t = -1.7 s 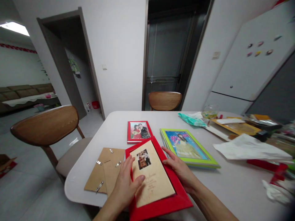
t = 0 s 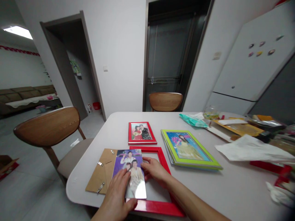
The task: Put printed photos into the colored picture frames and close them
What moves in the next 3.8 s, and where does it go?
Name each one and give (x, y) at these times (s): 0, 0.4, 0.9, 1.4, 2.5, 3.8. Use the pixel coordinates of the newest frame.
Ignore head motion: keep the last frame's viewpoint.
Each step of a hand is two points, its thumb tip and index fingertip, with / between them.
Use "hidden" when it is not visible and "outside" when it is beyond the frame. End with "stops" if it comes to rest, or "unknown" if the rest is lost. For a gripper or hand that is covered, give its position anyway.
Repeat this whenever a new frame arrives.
red picture frame: (152, 177) (152, 177) (152, 177) (152, 177) (152, 177) (148, 170)
purple family photo: (130, 173) (134, 154) (154, 175) (152, 173) (151, 175) hidden
brown backing board: (103, 171) (103, 171) (103, 171) (103, 171) (103, 174) (147, 168)
left hand: (131, 199)/(131, 173) (133, 177)/(134, 157) (133, 175)/(129, 162) (139, 194)/(142, 176) (96, 205)/(99, 184) (144, 207)/(141, 193)
right hand: (140, 165)/(139, 159) (142, 150)/(138, 147) (163, 163)/(157, 151) (160, 160)/(152, 155) (110, 193)/(109, 171) (155, 197)/(147, 191)

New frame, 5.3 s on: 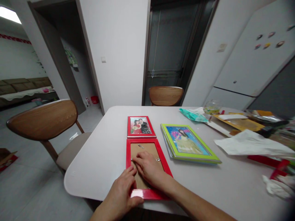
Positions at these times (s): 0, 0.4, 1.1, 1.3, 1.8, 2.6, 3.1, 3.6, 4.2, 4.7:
red picture frame: (147, 166) (147, 165) (148, 167) (147, 167) (149, 166) (181, 139) (191, 139) stops
purple family photo: hidden hidden hidden hidden hidden (184, 138) (191, 139) stops
brown backing board: (147, 165) (146, 165) (146, 167) (147, 167) (148, 166) (164, 139) hidden hidden hidden hidden
red picture frame: (141, 126) (141, 126) (141, 126) (141, 126) (141, 126) (141, 126) (141, 126) (141, 126) (144, 170) (136, 166)
photo of couple with red dress: (141, 126) (141, 126) (141, 126) (141, 126) (141, 126) (141, 126) (141, 126) (141, 125) (144, 168) (136, 164)
left hand: (140, 202)/(139, 191) (140, 203)/(138, 193) (140, 203)/(138, 192) (140, 203)/(138, 192) (143, 209)/(142, 190) (177, 149)/(160, 132) (182, 156)/(178, 145) (146, 143)/(143, 133) (160, 208)/(157, 189) (146, 206)/(151, 186)
right hand: (137, 163)/(134, 163) (135, 160)/(134, 162) (138, 151)/(138, 152) (141, 144)/(142, 146) (146, 139)/(145, 143) (185, 142)/(180, 143) (202, 135)/(199, 135) (198, 137)/(199, 131) (160, 160)/(158, 148) (155, 159)/(154, 150)

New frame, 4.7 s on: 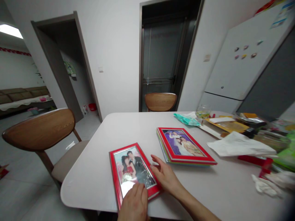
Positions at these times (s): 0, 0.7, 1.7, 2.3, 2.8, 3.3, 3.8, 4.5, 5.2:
red picture frame: (134, 173) (131, 161) (139, 162) (140, 163) (140, 164) (141, 164) (140, 164) (140, 164) (143, 171)
brown backing board: hidden (132, 160) (137, 159) (139, 160) (139, 162) (139, 162) (138, 161) (137, 161) (133, 158)
left hand: (144, 214)/(149, 192) (128, 175)/(112, 160) (132, 192)/(131, 183) (133, 192)/(131, 178) (132, 192)/(131, 182) (131, 193)/(130, 174) (131, 194)/(132, 180) (131, 193)/(131, 178) (123, 161)/(119, 153)
right hand: (151, 165)/(150, 155) (137, 168)/(135, 157) (138, 177)/(136, 178) (128, 156)/(128, 157) (151, 157)/(148, 159) (144, 151)/(142, 152) (149, 153)/(146, 156) (137, 154)/(134, 147) (136, 161)/(134, 152)

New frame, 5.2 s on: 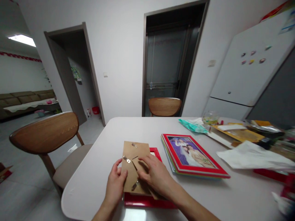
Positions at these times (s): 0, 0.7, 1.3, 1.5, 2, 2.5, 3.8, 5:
photo of couple with red dress: hidden (147, 173) (142, 166) (125, 168) (126, 176) (126, 175) (140, 175) (146, 173)
brown backing board: (139, 168) (111, 177) (105, 176) stops
left hand: (128, 170)/(123, 160) (103, 178)/(101, 167) (150, 188)/(150, 166) (120, 177)/(115, 162) (111, 186)/(111, 173) (111, 179)/(108, 171) (133, 185)/(132, 166) (141, 202)/(142, 181)
right hand: (142, 170)/(139, 160) (165, 176)/(162, 162) (159, 169)/(161, 154) (164, 174)/(162, 160) (165, 178)/(162, 169) (144, 174)/(141, 165) (155, 166)/(154, 156) (153, 167)/(153, 161)

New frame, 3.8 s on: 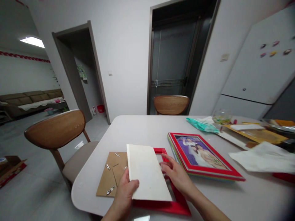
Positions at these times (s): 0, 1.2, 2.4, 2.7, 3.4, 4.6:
red picture frame: (158, 180) (158, 180) (158, 180) (158, 180) (151, 170) (149, 169)
photo of couple with red dress: (147, 173) (153, 171) (154, 173) (154, 173) hidden hidden
brown backing board: (114, 173) (114, 173) (112, 173) (141, 166) (150, 169) (147, 168)
left hand: (140, 182)/(138, 164) (148, 199)/(148, 179) (115, 189)/(112, 167) (143, 183)/(138, 157) (152, 205)/(152, 185) (145, 200)/(144, 193)
right hand: (162, 164)/(160, 155) (160, 165)/(159, 159) (126, 195)/(122, 180) (164, 183)/(158, 168) (167, 189)/(163, 178) (152, 194)/(147, 188)

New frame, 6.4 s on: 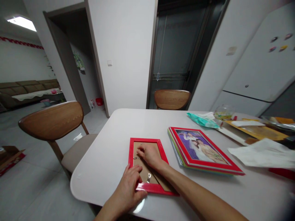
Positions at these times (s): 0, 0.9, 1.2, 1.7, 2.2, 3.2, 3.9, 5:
red picture frame: (202, 149) (202, 149) (202, 149) (202, 149) (206, 164) (165, 147) (165, 147) (154, 140)
red picture frame: (150, 164) (144, 148) (167, 146) (209, 143) (200, 144) (165, 130) (165, 130) (155, 125)
photo of couple with red dress: hidden hidden hidden (209, 142) (200, 143) (165, 130) (165, 130) (155, 124)
brown backing board: (148, 163) (144, 147) hidden hidden hidden hidden hidden hidden
green-topped stack of frames: (177, 153) (177, 153) (177, 153) (177, 153) (179, 141) (165, 151) (165, 151) (156, 144)
left hand: (143, 194)/(143, 187) (142, 174)/(138, 174) (173, 175)/(153, 152) (206, 151)/(189, 139) (191, 152)/(184, 144) (156, 111)/(141, 99) (146, 107)/(160, 129) (148, 141)/(141, 132)
right hand: (138, 150)/(138, 153) (162, 148)/(156, 148) unknown

